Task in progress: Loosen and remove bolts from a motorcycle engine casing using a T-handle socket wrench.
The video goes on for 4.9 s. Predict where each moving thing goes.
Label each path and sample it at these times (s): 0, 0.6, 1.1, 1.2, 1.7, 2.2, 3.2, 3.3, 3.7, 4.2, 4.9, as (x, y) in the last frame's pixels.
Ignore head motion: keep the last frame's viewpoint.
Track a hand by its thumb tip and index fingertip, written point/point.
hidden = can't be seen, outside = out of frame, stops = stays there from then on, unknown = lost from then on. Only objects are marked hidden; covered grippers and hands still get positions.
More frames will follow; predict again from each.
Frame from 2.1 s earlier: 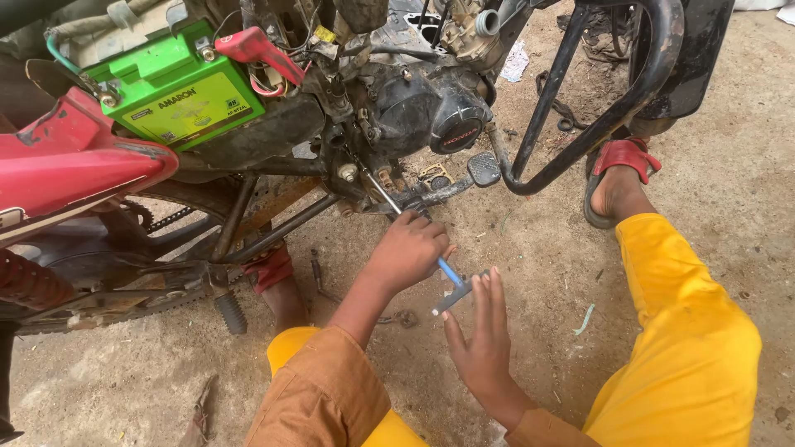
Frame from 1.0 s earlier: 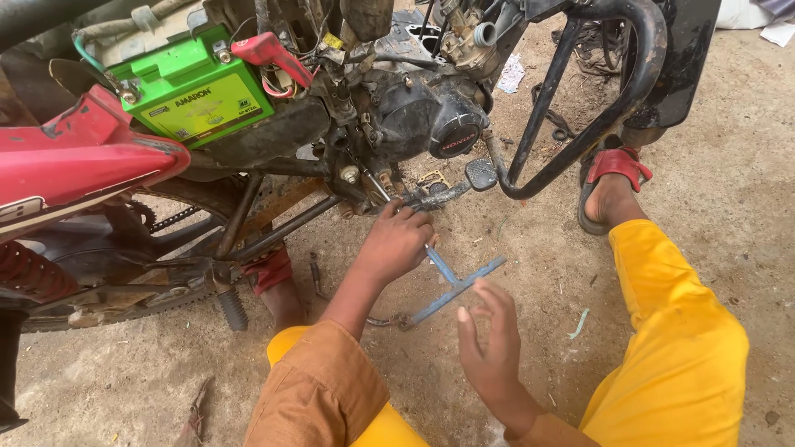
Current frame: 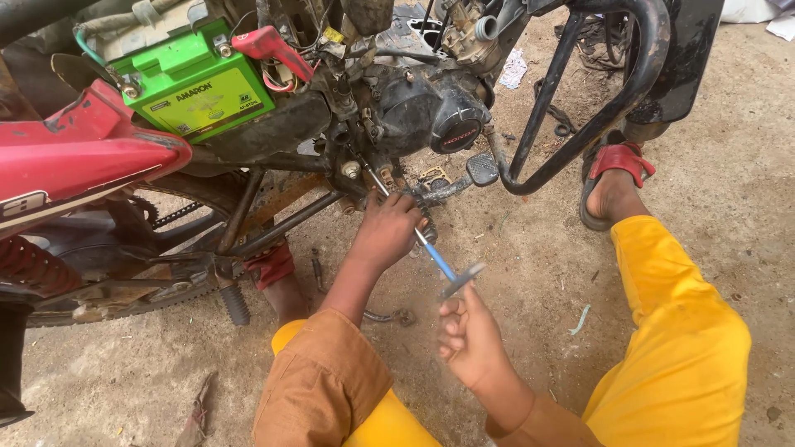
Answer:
blue T-handle socket wrench: (426, 245) (419, 246) (415, 250) (418, 251) (413, 254) (409, 253) (404, 258) (408, 260) (409, 240) (416, 238) (405, 245)
left hand: (418, 222)/(413, 221) (414, 217)/(408, 213) (410, 220)/(406, 215) (409, 219)/(405, 214) (406, 216)/(402, 211) (403, 212)/(400, 206) (401, 274)/(406, 227) (407, 316)/(401, 244) (442, 277)/(454, 257) (479, 262)/(452, 282) (475, 255)/(463, 276)
right hand: (464, 284)/(443, 302) (451, 303)/(467, 277) (471, 297)/(456, 303) (460, 309)/(463, 284) (410, 280)/(420, 262) (477, 295)/(491, 277) (385, 299)/(412, 254) (391, 306)/(415, 254) (397, 296)/(411, 271) (588, 161)/(585, 154) (657, 116)/(669, 113)

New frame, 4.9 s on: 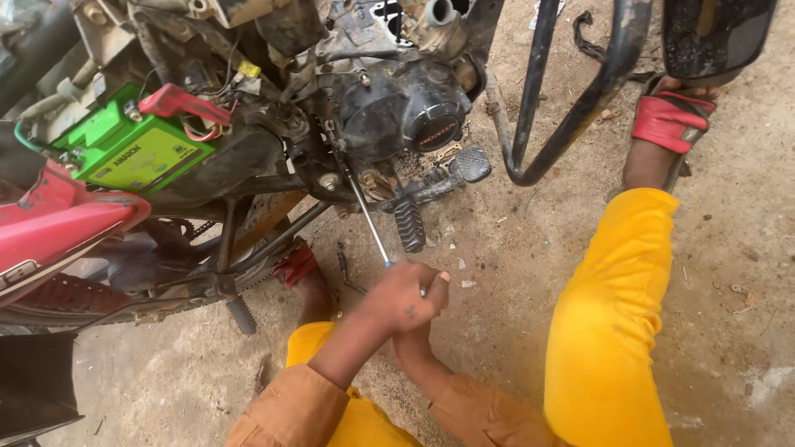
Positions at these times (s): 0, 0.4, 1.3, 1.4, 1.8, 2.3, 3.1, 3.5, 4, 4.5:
blue T-handle socket wrench: (386, 260) (379, 257) (420, 248) (394, 264) (365, 281) (358, 284) (365, 263) (341, 286) (340, 279) (359, 261)
left hand: (443, 280)/(436, 299) (439, 287)/(428, 293) (327, 244)/(331, 224) (343, 238)/(355, 228) (347, 235)/(366, 226) (329, 234)/(361, 227) (350, 238)/(371, 248) (345, 233)/(364, 245) (342, 226)/(362, 236) (335, 221)/(356, 233)
right hand: (712, 59)/(733, 50) (697, 79)/(728, 69) (586, 157)/(595, 155) (521, 205)/(527, 203) (357, 316)/(369, 311) (346, 327)/(369, 301) (396, 321)/(401, 296) (362, 383)/(386, 351) (352, 378)/(371, 343) (379, 367)/(387, 348)

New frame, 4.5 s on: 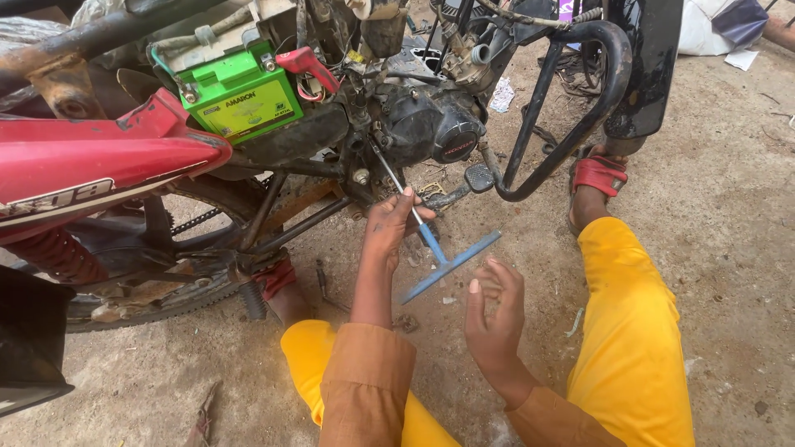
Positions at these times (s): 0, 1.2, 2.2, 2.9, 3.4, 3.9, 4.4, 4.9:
blue T-handle socket wrench: (421, 225) (421, 228) (417, 222) (432, 211) (407, 230) (419, 232) (415, 234) (407, 234)
left hand: (410, 188)/(418, 203) (407, 186)/(417, 197) (398, 185)/(405, 194) (406, 189)/(411, 191) (418, 238)/(416, 205) (432, 223)/(416, 218) (431, 222)/(414, 223) (425, 218)/(408, 219)
right hand: (472, 278)/(471, 270) (455, 290)/(463, 258) (467, 287)/(459, 281) (456, 248)/(418, 266) (418, 281)/(426, 266) (419, 300)/(405, 283) (429, 321)/(403, 272) (436, 300)/(413, 249)

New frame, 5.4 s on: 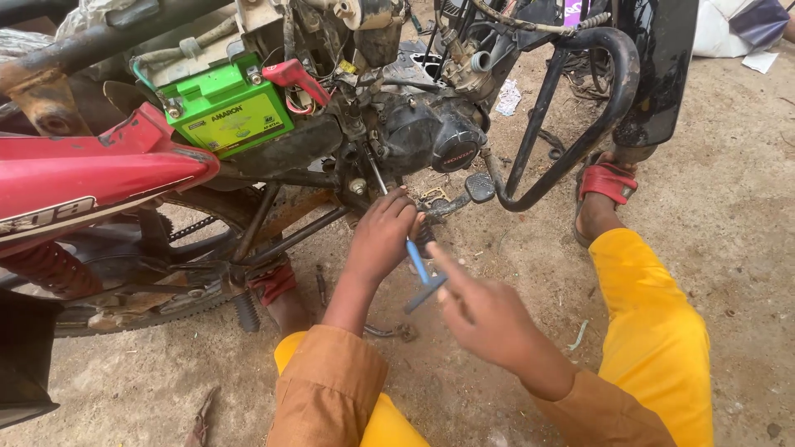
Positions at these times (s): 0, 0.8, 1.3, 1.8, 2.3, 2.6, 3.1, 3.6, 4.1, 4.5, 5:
blue T-handle socket wrench: (409, 240) (413, 237) (399, 244) (413, 235) (415, 243) (413, 227) (407, 233) (407, 228) (410, 227) (427, 261) (429, 243)
left hand: (421, 218)/(409, 215) (423, 210)/(412, 207) (413, 207)/(408, 205) (408, 224)/(405, 195) (418, 268)/(398, 230) (406, 278)/(428, 257) (414, 295)/(422, 283) (426, 277)/(422, 293) (433, 271)/(429, 276) (447, 331)/(446, 331) (455, 303)/(462, 305)
right hand: (435, 306)/(422, 258) (414, 336)/(401, 296) (413, 325)/(427, 273) (400, 279)/(415, 231) (398, 273)/(410, 244) (397, 268)/(413, 224) (413, 249)/(413, 276) (482, 226)/(449, 259) (494, 225)/(462, 260) (453, 300)/(444, 320) (446, 260)/(447, 296)

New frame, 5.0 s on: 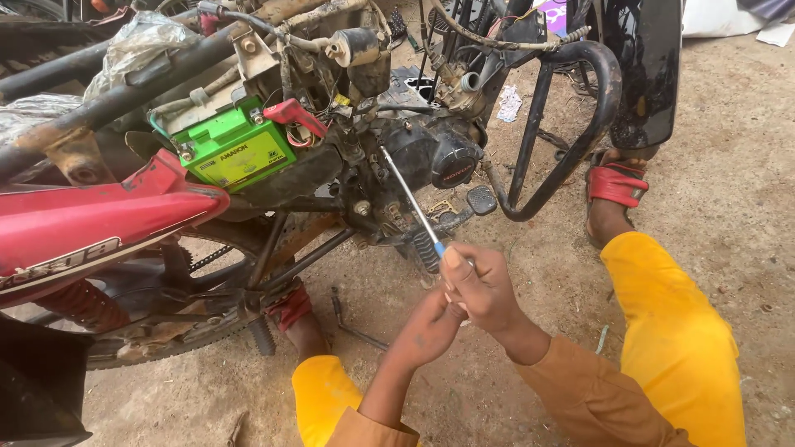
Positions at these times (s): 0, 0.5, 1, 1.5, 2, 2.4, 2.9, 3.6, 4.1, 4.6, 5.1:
blue T-handle socket wrench: (437, 243) (444, 241) (453, 242) (454, 234) (457, 234) (472, 222) (459, 229) (453, 234) (442, 240) stops
left hand: (467, 298)/(475, 300) (463, 298)/(470, 287) (442, 226)/(472, 237) (437, 211)/(462, 235) (438, 202)/(457, 224) (446, 200)/(467, 218) (441, 197)/(455, 216) (432, 195)/(445, 218) (421, 193)/(432, 213) (418, 190)/(429, 211) (415, 189)/(428, 209)
right hand: (452, 257)/(456, 291) (414, 291)/(431, 297) (536, 217)/(500, 237) (504, 295)/(483, 266) (530, 293)/(534, 270) (493, 288)/(480, 294) (495, 293)/(512, 260) (475, 345)/(461, 297) (473, 340)/(455, 277) (496, 314)/(489, 256) (503, 308)/(493, 256)

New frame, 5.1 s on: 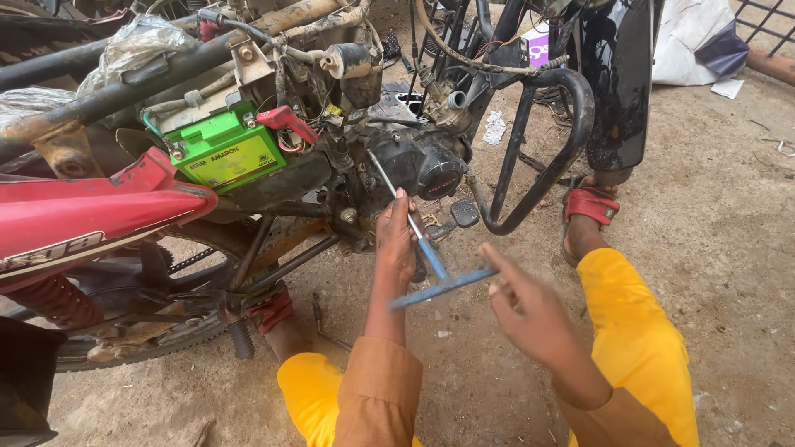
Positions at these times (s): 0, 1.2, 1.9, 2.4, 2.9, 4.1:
left hand: (401, 190)/(412, 211) (392, 190)/(409, 207) (389, 190)/(407, 206) (392, 187)/(412, 200) (393, 192)/(417, 193) (407, 206)/(432, 206)
right hand: (480, 302)/(472, 253) (451, 337)/(429, 287) (477, 301)/(471, 249) (457, 318)/(440, 285) (415, 274)/(424, 242) (406, 279)/(438, 240)

